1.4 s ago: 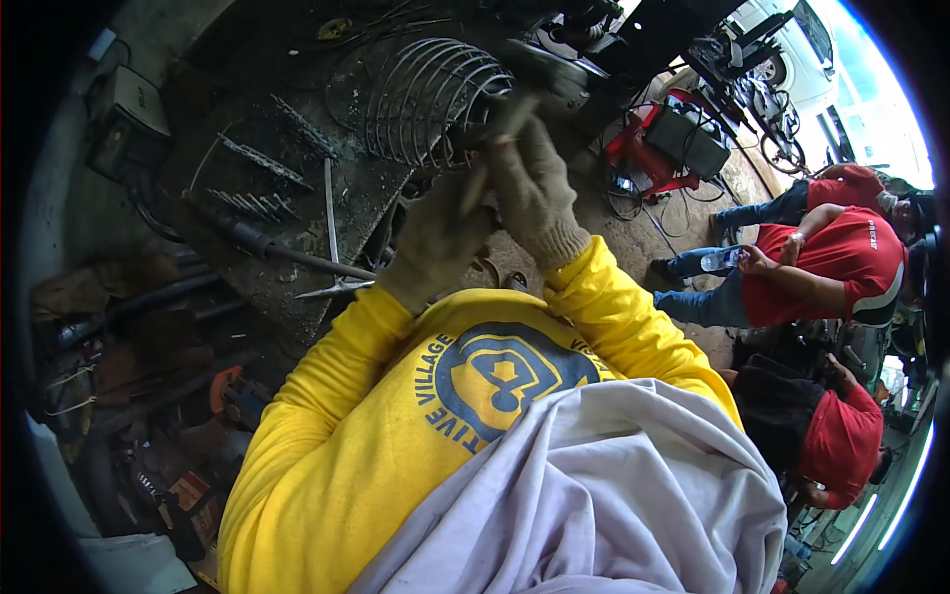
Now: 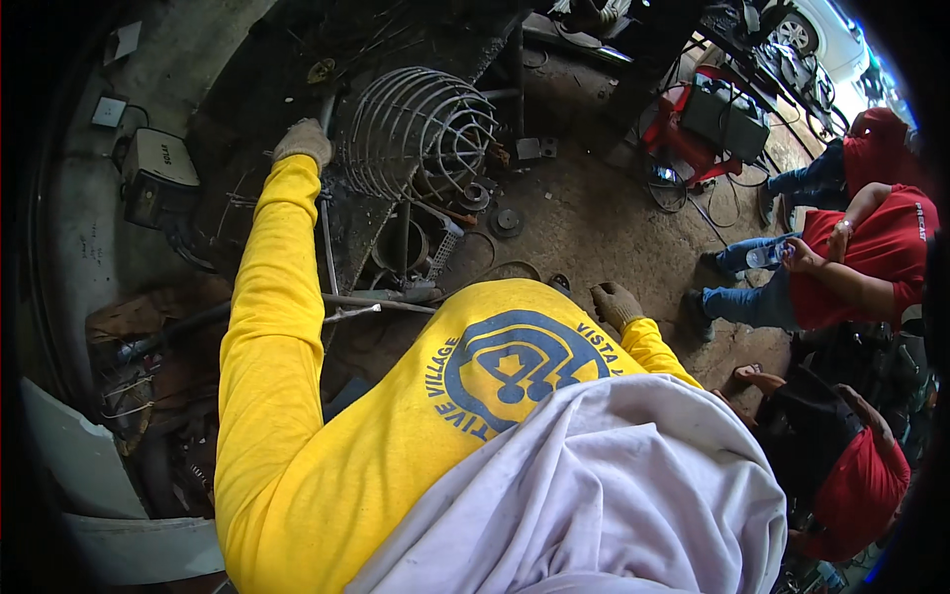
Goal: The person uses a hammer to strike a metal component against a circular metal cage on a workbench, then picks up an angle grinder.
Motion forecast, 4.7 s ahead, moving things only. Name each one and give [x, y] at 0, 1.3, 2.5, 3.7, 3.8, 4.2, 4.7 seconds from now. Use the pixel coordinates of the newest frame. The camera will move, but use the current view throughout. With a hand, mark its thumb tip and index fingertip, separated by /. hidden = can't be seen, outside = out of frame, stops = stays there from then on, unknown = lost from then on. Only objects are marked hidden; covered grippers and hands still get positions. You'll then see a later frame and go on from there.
metal-handled hammer: [327, 116] hidden [329, 155] stops
left hand: [316, 139]/[312, 131] [360, 108]/[344, 105] [443, 203]/[419, 201] [513, 333]/[506, 331] [517, 341]/[511, 337] [523, 404]/[515, 404] [537, 343]/[530, 347]
right hand: [593, 286]/[596, 291] [632, 280]/[626, 295] [657, 224]/[660, 231] [627, 210]/[623, 206] [635, 225]/[623, 218] [632, 251]/[636, 255] [634, 225]/[637, 230]

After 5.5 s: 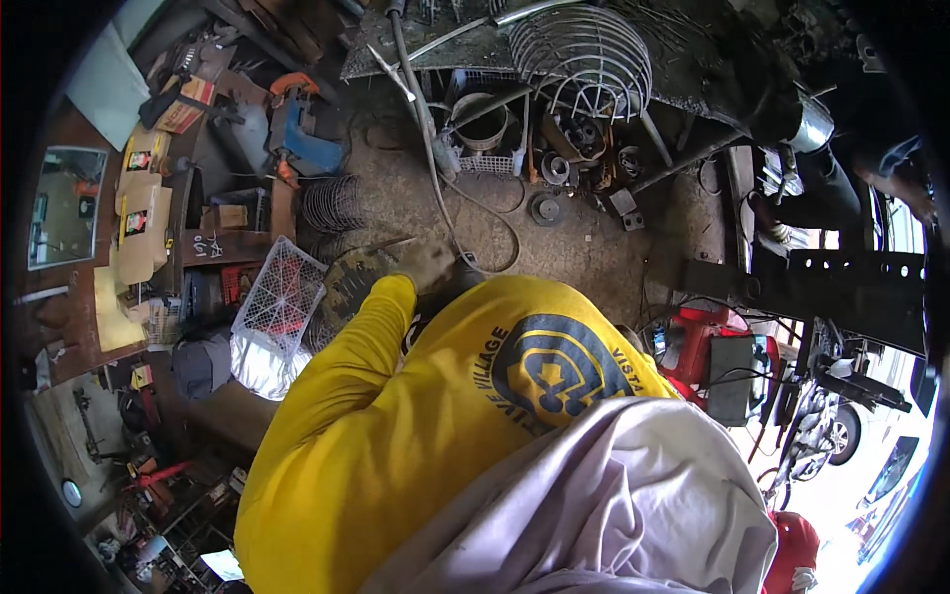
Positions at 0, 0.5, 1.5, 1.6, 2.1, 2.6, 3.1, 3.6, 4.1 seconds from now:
steel try square: [416, 56] [422, 57] outside outside hidden hidden hidden hidden hidden
left hand: [452, 254]/[444, 255] [399, 50]/[387, 60] outside outside outside outside [463, 139]/[469, 137] [421, 211]/[420, 212] [388, 328]/[382, 321]
right hand: [604, 323]/[604, 335] [598, 300]/[596, 315] [568, 280]/[563, 293] [565, 285]/[559, 296] [537, 355]/[540, 354] [559, 310]/[554, 321] [561, 296]/[557, 310] [556, 283]/[556, 293] [572, 283]/[571, 293]

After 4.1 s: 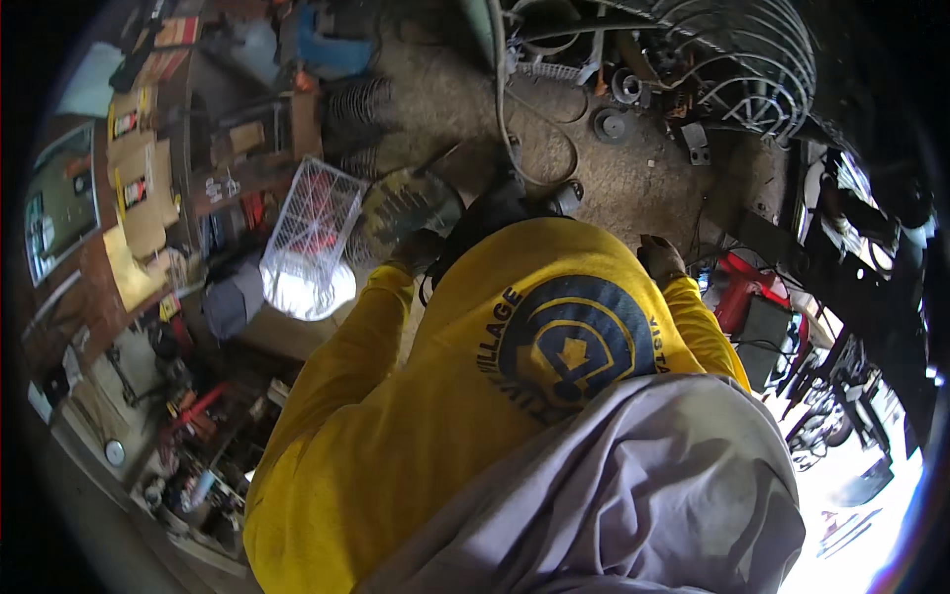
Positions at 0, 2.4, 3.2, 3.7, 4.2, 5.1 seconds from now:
orange angle grinder: hidden hidden [148, 50] [681, 57] [726, 327] [701, 252]
left hand: [438, 259]/[431, 249] [199, 68]/[190, 77] [179, 51]/[169, 48] [493, 187]/[599, 58] [610, 271]/[710, 259] [577, 272]/[637, 224]
right hand: [641, 232]/[637, 240] [574, 192]/[575, 208] [530, 190]/[539, 201] [628, 220]/[700, 135] [703, 354]/[758, 363] [705, 240]/[725, 250]

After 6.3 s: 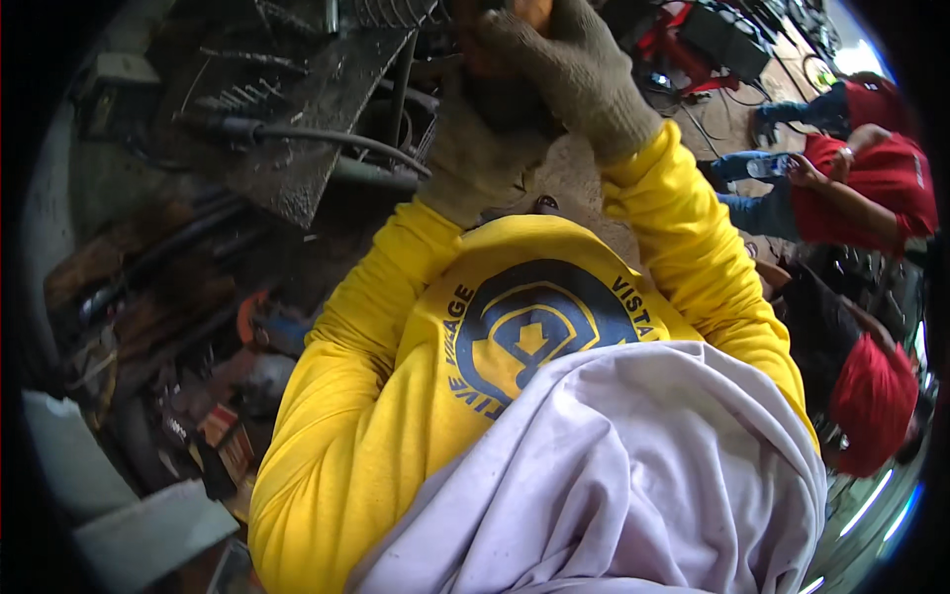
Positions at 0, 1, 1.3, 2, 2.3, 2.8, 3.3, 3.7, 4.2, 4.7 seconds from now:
orange angle grinder: [502, 37] outside outside [369, 171] [406, 90] [337, 90] [287, 128] [258, 136] [338, 42] [285, 50]
grinder power cord with plug: hidden [400, 276] [390, 270] [427, 209] [443, 184] [443, 184] [443, 184] [443, 184] [393, 226] [360, 257]
left hand: [560, 144]/[509, 83] outside/[165, 563] outside/[231, 557] [499, 234]/[399, 214] [328, 243]/[310, 219] [280, 272]/[293, 282] [343, 288]/[345, 291] [336, 298]/[342, 299] [301, 253]/[304, 257] [286, 221]/[285, 222]
right hand: [492, 14]/outside [574, 190]/[574, 186] [560, 198]/[563, 191] [480, 256]/[352, 163] [414, 134]/[385, 70] [339, 135]/[342, 58] [289, 162]/[295, 109] [257, 160]/[261, 128] [336, 87]/[361, 50] [344, 68]/[388, 29]

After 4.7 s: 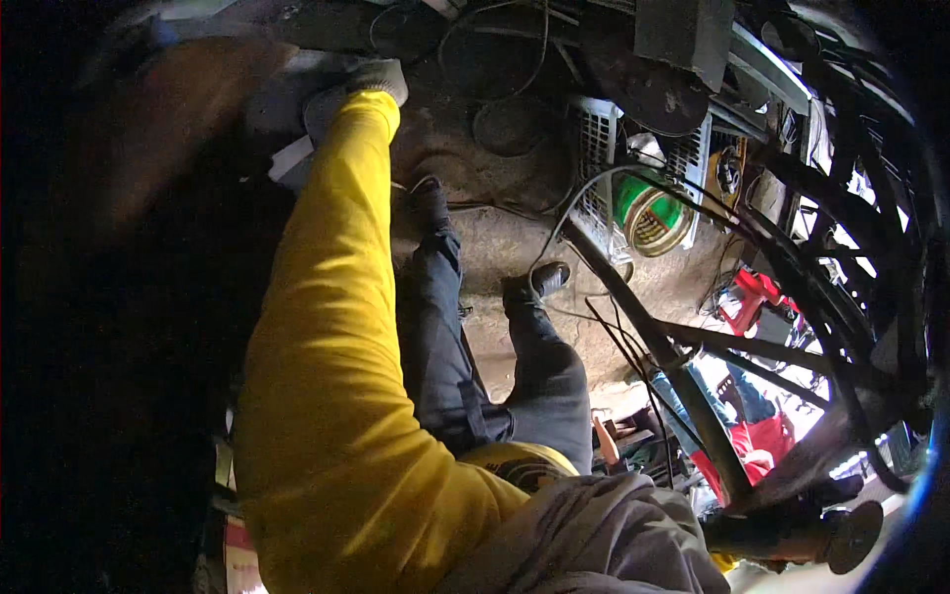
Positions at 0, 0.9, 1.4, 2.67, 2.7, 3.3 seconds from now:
orange angle grinder: [787, 535] [779, 555] [776, 453] [795, 468] [795, 470] [798, 489]
grinder power cord with plug: [408, 187] [378, 41] [453, 61] hidden hidden hidden
left hand: [393, 78]/[384, 73] [379, 39]/[369, 41] [496, 119]/[489, 86] unknown
right hand: [782, 483]/[795, 455] [777, 487]/[787, 466] [754, 454]/[770, 421] [772, 502]/[803, 440] [773, 504]/[805, 440] [771, 526]/[809, 458]

